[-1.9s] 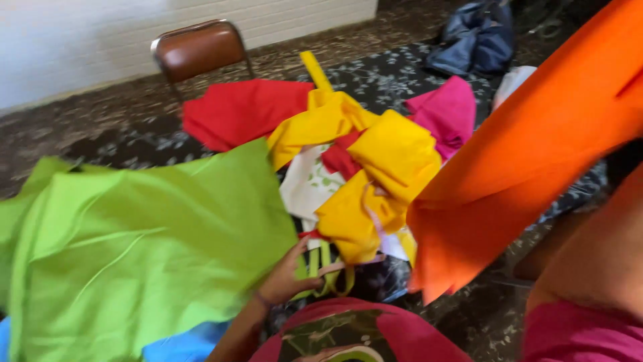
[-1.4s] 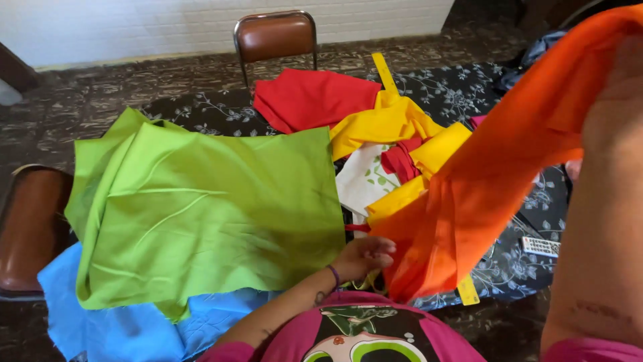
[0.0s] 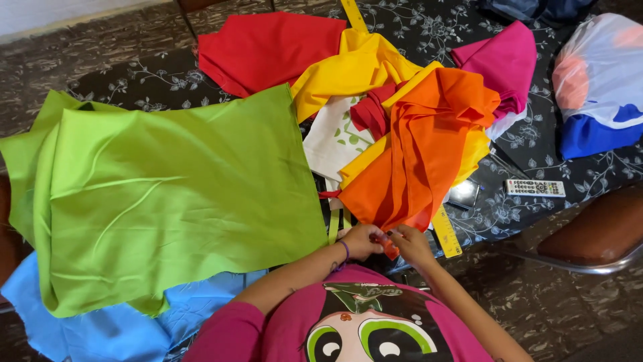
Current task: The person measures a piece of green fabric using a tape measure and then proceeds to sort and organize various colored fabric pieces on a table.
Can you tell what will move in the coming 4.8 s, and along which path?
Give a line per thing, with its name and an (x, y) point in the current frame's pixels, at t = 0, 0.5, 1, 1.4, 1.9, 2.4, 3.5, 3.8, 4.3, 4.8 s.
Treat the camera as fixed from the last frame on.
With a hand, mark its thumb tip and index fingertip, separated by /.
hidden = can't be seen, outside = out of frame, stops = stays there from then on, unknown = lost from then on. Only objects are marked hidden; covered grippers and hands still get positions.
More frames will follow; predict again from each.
orange fabric: (420, 154) (414, 156) (370, 158) (380, 145) (372, 163) (374, 160) (363, 156) (352, 153) (414, 118) (490, 158)
left hand: (387, 250)/(386, 238) (344, 176)/(344, 167) (318, 121)/(319, 110) (346, 165)/(345, 154) (286, 160)/(295, 160) (319, 242)/(310, 219) (327, 121)/(324, 114) (291, 90)/(286, 82) (245, 79)/(244, 87) (395, 206)/(395, 209)
right hand: (391, 235)/(389, 230) (427, 202)/(457, 185) (392, 179)/(415, 163) (352, 172)/(352, 162) (378, 235)/(370, 229) (356, 251)/(377, 258) (346, 236)/(349, 241) (380, 204)/(378, 208) (598, 109)/(602, 92) unknown

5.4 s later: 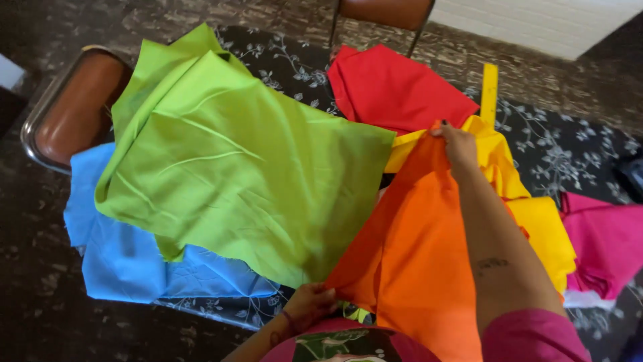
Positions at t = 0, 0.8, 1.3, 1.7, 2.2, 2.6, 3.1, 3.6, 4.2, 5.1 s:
orange fabric: (422, 251) (424, 257) (498, 276) (508, 284) (550, 267) outside outside (612, 132) (560, 147) (560, 147)
folded yellow fabric: (543, 236) (543, 236) (543, 236) (543, 236) (543, 236) (543, 236) (543, 236) (543, 236) (562, 253) outside
left hand: (336, 290)/(330, 298) (350, 283)/(339, 297) (356, 279)/(360, 272) (337, 284)/(337, 278) (380, 283)/(379, 279) (392, 278)/(389, 275) (398, 277)/(394, 273) (401, 274)/(396, 273) stops
right hand: (443, 133)/(433, 133) (380, 202)/(374, 178) (631, 249)/(618, 247) (501, 295)/(535, 256) (604, 281)/(603, 256) outside outside outside (531, 249)/(542, 251) outside

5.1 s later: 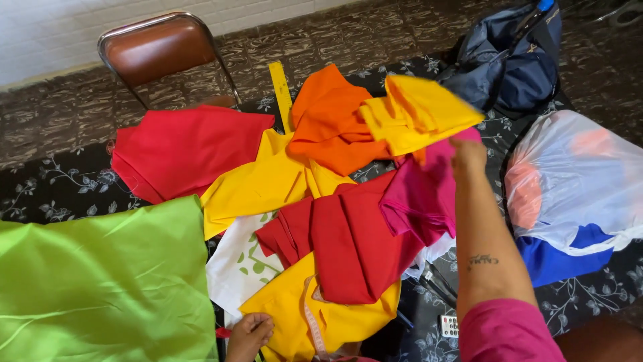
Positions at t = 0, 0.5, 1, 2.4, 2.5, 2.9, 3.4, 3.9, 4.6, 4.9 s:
folded yellow fabric: (420, 113) (406, 135) stops
large yellow fabric: (263, 183) (263, 183) (263, 183) (263, 183) (263, 183) (263, 183) (322, 217) (391, 248) (324, 224) (392, 192)
magenta fabric: (422, 191) (433, 188) (460, 189) (556, 261) stops
bright red fabric: (357, 241) (357, 241) (357, 241) (367, 239) (359, 247) (279, 303) (254, 307) (241, 296) (240, 300) (239, 301)
left hand: (272, 320)/(270, 320) (268, 319)/(268, 320) (269, 319)/(268, 319) (266, 323)/(267, 319) (262, 320)/(270, 307) (267, 322)/(259, 304) (238, 327)/(230, 308) (231, 327)/(220, 307) stops
right hand: (452, 140)/(462, 141) (441, 184)/(465, 194) (510, 161)/(511, 176) (393, 247)/(396, 236) (369, 263)/(372, 253) (322, 297)/(318, 295) (345, 260)/(358, 258) (558, 213)/(560, 210) (354, 240)/(364, 247) (446, 189)/(460, 180)

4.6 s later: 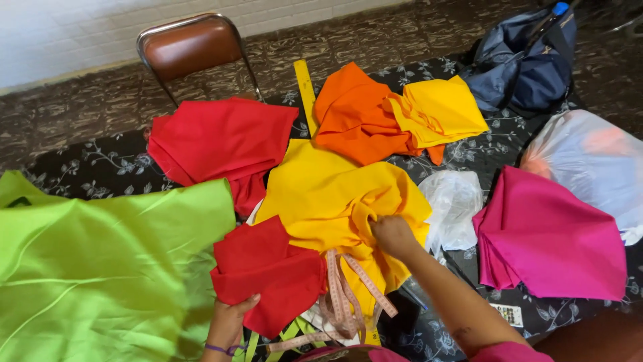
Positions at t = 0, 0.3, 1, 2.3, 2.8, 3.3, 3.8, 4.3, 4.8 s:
large yellow fabric: (347, 206) (415, 173) (498, 88) (470, 103) stops
magenta fabric: (548, 239) (548, 239) (548, 239) (548, 239) (548, 239) (548, 239) (548, 239) (548, 239) (637, 221)
bright red fabric: (266, 274) (265, 276) (270, 276) (322, 276) (397, 292) (371, 287) (347, 274) (337, 259) (459, 249)
folded dark red fabric: (316, 211) (316, 211) (316, 211) (363, 210) (439, 235) (400, 128) (331, 117) stops
left hand: (260, 296)/(251, 279) (257, 295)/(248, 280) (264, 297)/(256, 289) (298, 285)/(299, 257) (381, 284)/(398, 268) (343, 285)/(343, 278) (323, 270)/(325, 263) (313, 251)/(314, 234) (433, 235)/(433, 222)
right hand: (375, 222)/(383, 230) (465, 172)/(479, 163) (511, 70)/(512, 69) (390, 213)/(390, 201) (461, 247)/(464, 236) (437, 115)/(445, 97) (372, 170)/(376, 166) (497, 235)/(511, 231) (565, 268)/(613, 283)

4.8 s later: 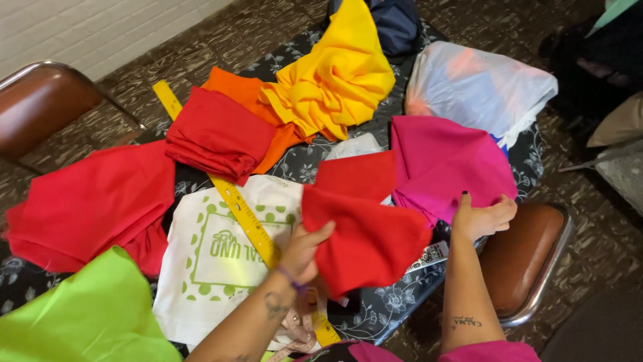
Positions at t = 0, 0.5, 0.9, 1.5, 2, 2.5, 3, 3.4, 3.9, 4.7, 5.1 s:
magenta fabric: (450, 166) (430, 140) (390, 153) (390, 153) (390, 153) (390, 153) (390, 153) (390, 153) hidden hidden hidden
bright red fabric: (362, 226) (422, 206) (398, 218) (396, 217) (396, 217) (396, 217) (396, 217) (396, 217) hidden hidden hidden
royal blue fabric: (499, 146) (499, 146) (499, 146) (452, 123) (443, 116) (451, 113) (435, 159) hidden hidden hidden hidden
left hand: (333, 224)/(332, 210) (398, 200)/(396, 192) (385, 244)/(389, 206) (380, 255)/(393, 223) (379, 251)/(393, 219) (372, 247)/(393, 219) (355, 260)/(366, 245) (211, 356)/(210, 337) outside outside outside
right hand: (466, 196)/(501, 195) (434, 219)/(447, 209) (473, 197)/(475, 193) (426, 169)/(420, 163) (411, 171)/(403, 170) (451, 133)/(465, 122) (454, 158)/(462, 149) (328, 216)/(331, 182) outside outside outside

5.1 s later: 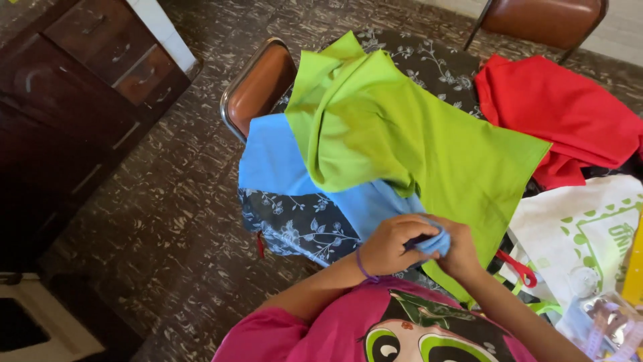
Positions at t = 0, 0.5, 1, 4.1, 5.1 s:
light blue fabric: (392, 216) (494, 256) (586, 228) (456, 83) (456, 83)
light blue fabric: (271, 159) (271, 159) (271, 159) (332, 146) (390, 154)
lime green fabric: (417, 151) (417, 151) (417, 151) hidden (469, 227)
left hand: (440, 249)/(442, 230) (451, 248)/(451, 184) (407, 171)/(409, 172) (339, 139)/(314, 119) (378, 156)/(382, 143)
right hand: (422, 244)/(418, 217) (542, 262)/(533, 240) outside unknown

